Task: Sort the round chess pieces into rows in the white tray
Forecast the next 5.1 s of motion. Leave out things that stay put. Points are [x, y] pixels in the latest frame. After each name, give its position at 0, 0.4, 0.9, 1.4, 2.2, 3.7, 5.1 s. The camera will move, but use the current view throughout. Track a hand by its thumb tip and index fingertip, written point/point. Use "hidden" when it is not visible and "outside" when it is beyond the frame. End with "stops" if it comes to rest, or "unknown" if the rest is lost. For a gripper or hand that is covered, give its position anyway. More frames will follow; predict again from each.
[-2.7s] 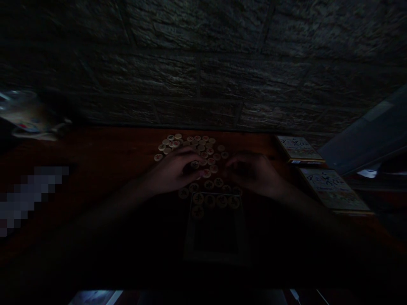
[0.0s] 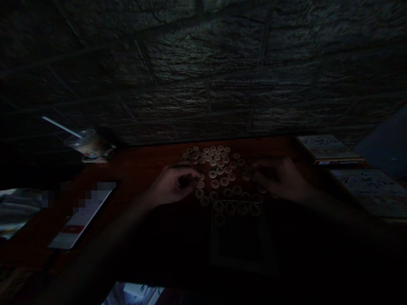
left hand: [195, 182]/[202, 178] [193, 190]/[208, 189] [202, 186]/[210, 183] [197, 173]/[204, 171] [204, 179]/[205, 178] [189, 185]/[190, 188] [196, 194]/[207, 192]

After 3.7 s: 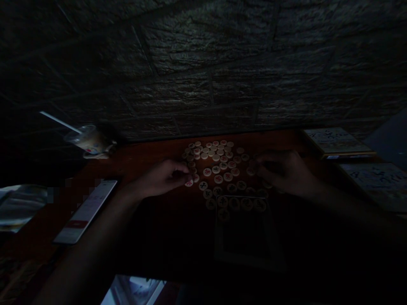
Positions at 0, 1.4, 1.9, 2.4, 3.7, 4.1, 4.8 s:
round wooden chess piece: [211, 204] [211, 204] [211, 204] [211, 204] [210, 208] [210, 191] [239, 191]
left hand: [192, 181]/[194, 184] [199, 190]/[211, 188] [198, 193]/[216, 186] [203, 205]/[216, 197] [206, 211]/[213, 207] [206, 199]/[210, 189] [236, 185]/[230, 174]
right hand: [254, 167]/[254, 173] [255, 167]/[252, 173] [255, 168]/[253, 172] [255, 168]/[254, 173] [255, 168]/[253, 175] [253, 174]/[248, 176] [238, 195]/[237, 193]

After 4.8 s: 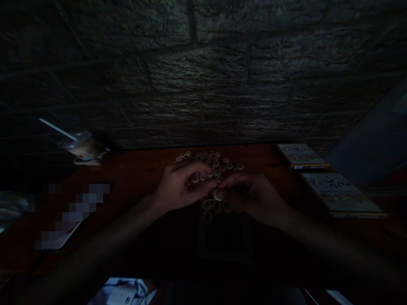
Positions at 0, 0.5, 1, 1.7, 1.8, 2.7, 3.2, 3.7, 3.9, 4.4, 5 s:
round wooden chess piece: [218, 194] hidden hidden hidden hidden hidden [219, 219] [219, 219] [219, 219] [219, 219] hidden
round wooden chess piece: hidden hidden hidden hidden hidden hidden [168, 200] [168, 199] [176, 199] [199, 201] [215, 198]
left hand: [215, 189]/[211, 180] [201, 186]/[202, 190] [204, 188]/[205, 191] [207, 193]/[210, 194] [207, 194]/[210, 194] [196, 175]/[197, 181] [185, 184]/[188, 184] [169, 206]/[176, 195] [170, 205]/[177, 198] [210, 197]/[204, 200] [217, 192]/[219, 196]
right hand: [217, 197]/[216, 196] [232, 219]/[220, 222] [238, 219]/[219, 224] [234, 217]/[224, 218] [236, 218]/[226, 220] [228, 218]/[227, 221] [231, 186]/[241, 198] [231, 183]/[241, 195] [231, 183]/[241, 195] [223, 202]/[223, 200] [219, 208]/[218, 197]

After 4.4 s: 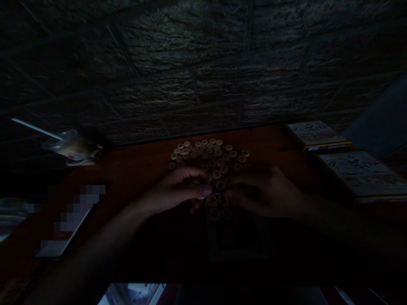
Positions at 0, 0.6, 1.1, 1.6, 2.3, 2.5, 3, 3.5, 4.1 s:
round wooden chess piece: [202, 196] [220, 191] [222, 189] hidden hidden hidden hidden [227, 212] [227, 212]
left hand: [214, 190]/[208, 193] [222, 184]/[225, 188] [223, 187]/[223, 180] [207, 171]/[209, 175] [207, 176]/[212, 180] [207, 176]/[212, 179] [206, 177]/[211, 181] [197, 168]/[200, 169] [201, 171]/[204, 171]
right hand: [230, 194]/[230, 192] [225, 202]/[224, 190] [228, 199]/[222, 185] [238, 219]/[227, 210] [237, 218]/[226, 214] [234, 216]/[227, 214] [233, 217]/[229, 215] [246, 160]/[244, 165] [251, 152]/[244, 147]

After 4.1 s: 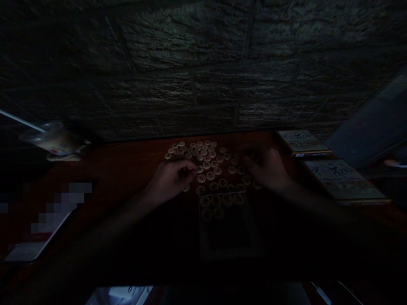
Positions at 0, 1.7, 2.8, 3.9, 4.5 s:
left hand: [195, 173]/[198, 172] [195, 174]/[199, 174] [195, 175]/[199, 175] [195, 173]/[199, 174] [201, 180]/[205, 179]
right hand: [244, 156]/[238, 151] [256, 138]/[243, 146] [251, 144]/[243, 149] [249, 146]/[241, 150] [248, 148]/[241, 150]

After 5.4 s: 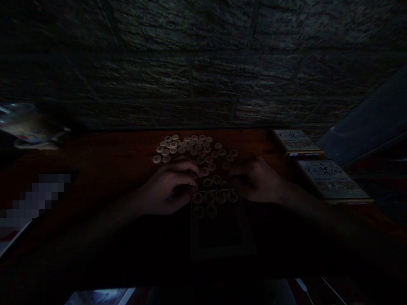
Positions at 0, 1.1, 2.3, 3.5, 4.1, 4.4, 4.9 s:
white tray: [221, 224] [215, 231] [215, 231] [215, 231] [215, 232] [215, 232] [215, 225]
round wooden chess piece: hidden hidden [226, 166] [220, 177] [219, 180] [219, 181] [220, 176]
left hand: [193, 188]/[199, 194] [191, 177]/[195, 184] [195, 181]/[200, 183] [197, 192]/[199, 198] [202, 194]/[204, 198] [203, 194]/[205, 199] [200, 190]/[203, 195]
right hand: [234, 181]/[234, 188] [225, 190]/[225, 183] [228, 175]/[220, 164] [219, 181]/[214, 176] [219, 180]/[210, 177] [220, 180]/[211, 177] [222, 177]/[215, 174]

